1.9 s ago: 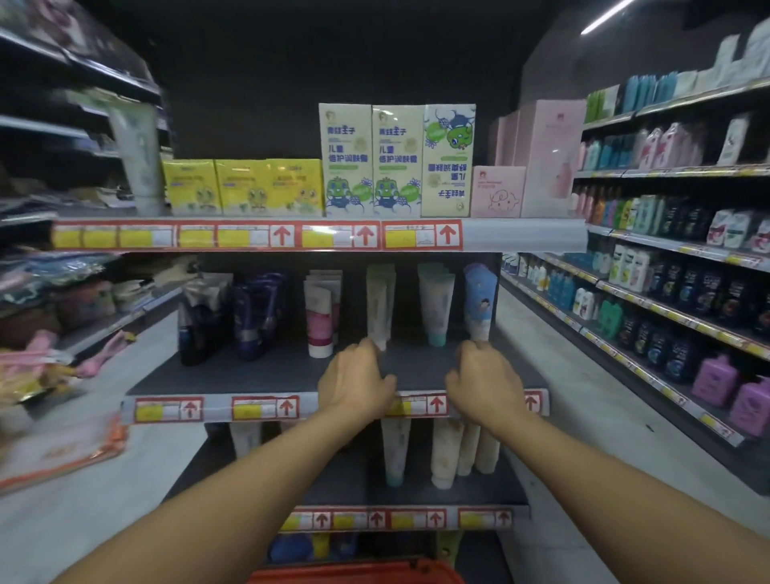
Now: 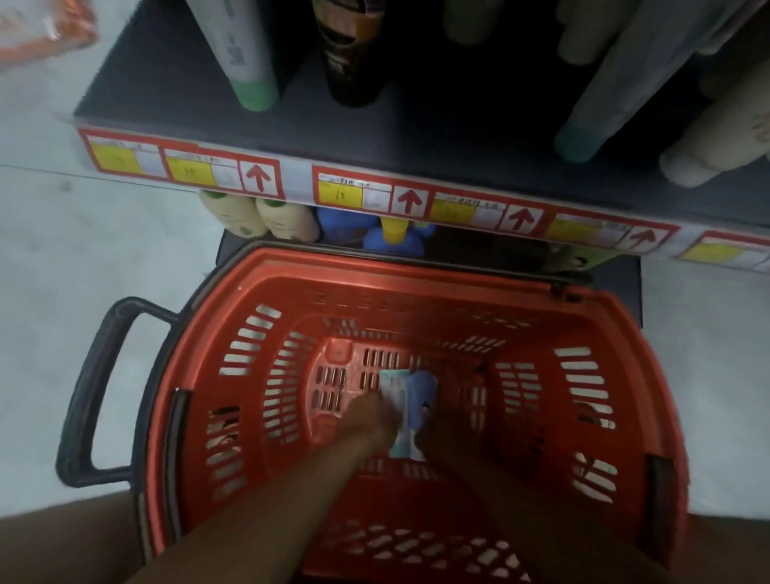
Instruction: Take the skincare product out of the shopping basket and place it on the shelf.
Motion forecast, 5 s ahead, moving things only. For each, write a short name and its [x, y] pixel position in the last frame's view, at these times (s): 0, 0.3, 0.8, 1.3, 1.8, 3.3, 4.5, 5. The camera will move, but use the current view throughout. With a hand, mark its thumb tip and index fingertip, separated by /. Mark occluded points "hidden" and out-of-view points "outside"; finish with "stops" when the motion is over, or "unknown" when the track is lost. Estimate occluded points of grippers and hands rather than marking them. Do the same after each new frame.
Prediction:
white tube with teal cap: [395, 407] [394, 400] [396, 394] [408, 376] [439, 374] hidden hidden hidden
light blue cartoon tube: hidden [422, 402] [434, 394] [447, 383] [531, 353] hidden hidden hidden
left hand: [391, 414]/[385, 409] [398, 422]/[376, 401] [413, 419]/[380, 398] [421, 397]/[398, 374] [459, 407]/[419, 345] unknown

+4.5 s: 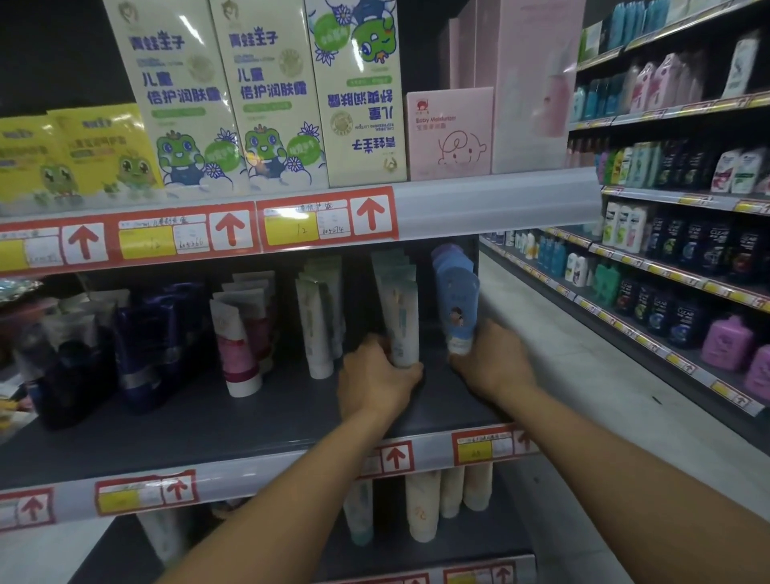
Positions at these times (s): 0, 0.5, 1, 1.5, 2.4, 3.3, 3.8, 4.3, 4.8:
silver and dark blue Softto tube: [45, 379] [45, 379] [45, 379] [45, 379] [45, 379] [42, 372] [50, 371] [59, 370] [62, 366]
dark blue Nivea tube: [137, 360] [137, 360] [137, 360] [137, 360] [137, 360] [133, 352] [144, 355] [158, 354] [158, 353]
left hand: [423, 363]/[391, 342] [422, 358]/[390, 338] [423, 371]/[380, 344] [369, 397]/[351, 370] [78, 446]/[61, 424] [70, 407]/[22, 373] [79, 402]/[40, 389] stops
right hand: [448, 354]/[470, 334] [445, 359]/[468, 331] [445, 365]/[479, 339] [455, 389]/[465, 375] [163, 439]/[179, 416] [90, 401]/[168, 368] [104, 403]/[171, 369] [132, 398]/[181, 369] [134, 396]/[179, 366]

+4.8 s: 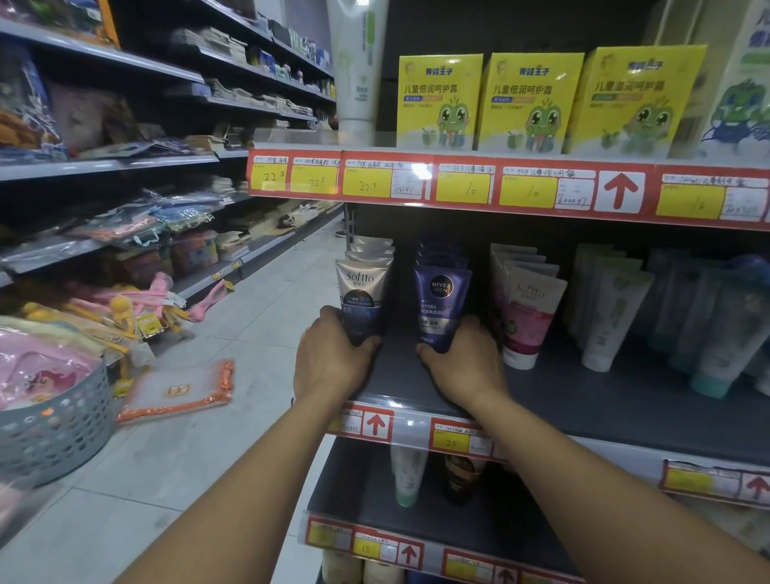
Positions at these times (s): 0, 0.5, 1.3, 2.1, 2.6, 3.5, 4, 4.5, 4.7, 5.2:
left hand: [378, 333]/[341, 312] [385, 336]/[324, 298] [497, 350]/[493, 326] [547, 356]/[509, 333] [546, 356]/[506, 337] [550, 358]/[507, 338] [550, 359]/[505, 336] [537, 344]/[514, 330] [559, 360]/[562, 342] [719, 396]/[738, 373]
right hand: [418, 343]/[451, 324] [411, 343]/[449, 325] [565, 347]/[573, 336] [587, 361]/[630, 344] [593, 357]/[620, 344] [595, 356]/[623, 345] [590, 357]/[626, 344] [630, 338]/[659, 324] [642, 340]/[659, 326] outside

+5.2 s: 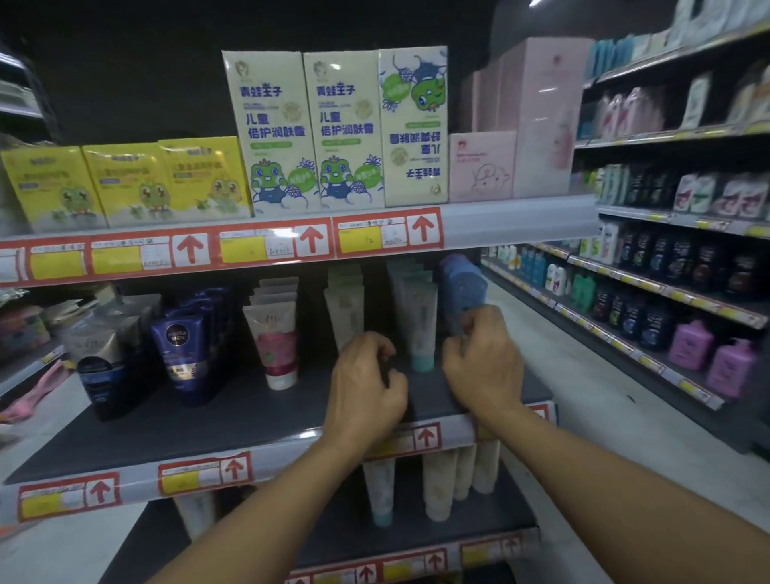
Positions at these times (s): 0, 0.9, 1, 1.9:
left hand: [393, 374]/[394, 354] [443, 357]/[412, 339] [441, 356]/[413, 339] [444, 366]/[412, 346]
right hand: [454, 339]/[464, 325] [464, 350]/[485, 334] [463, 349]/[489, 332] [464, 341]/[500, 323]

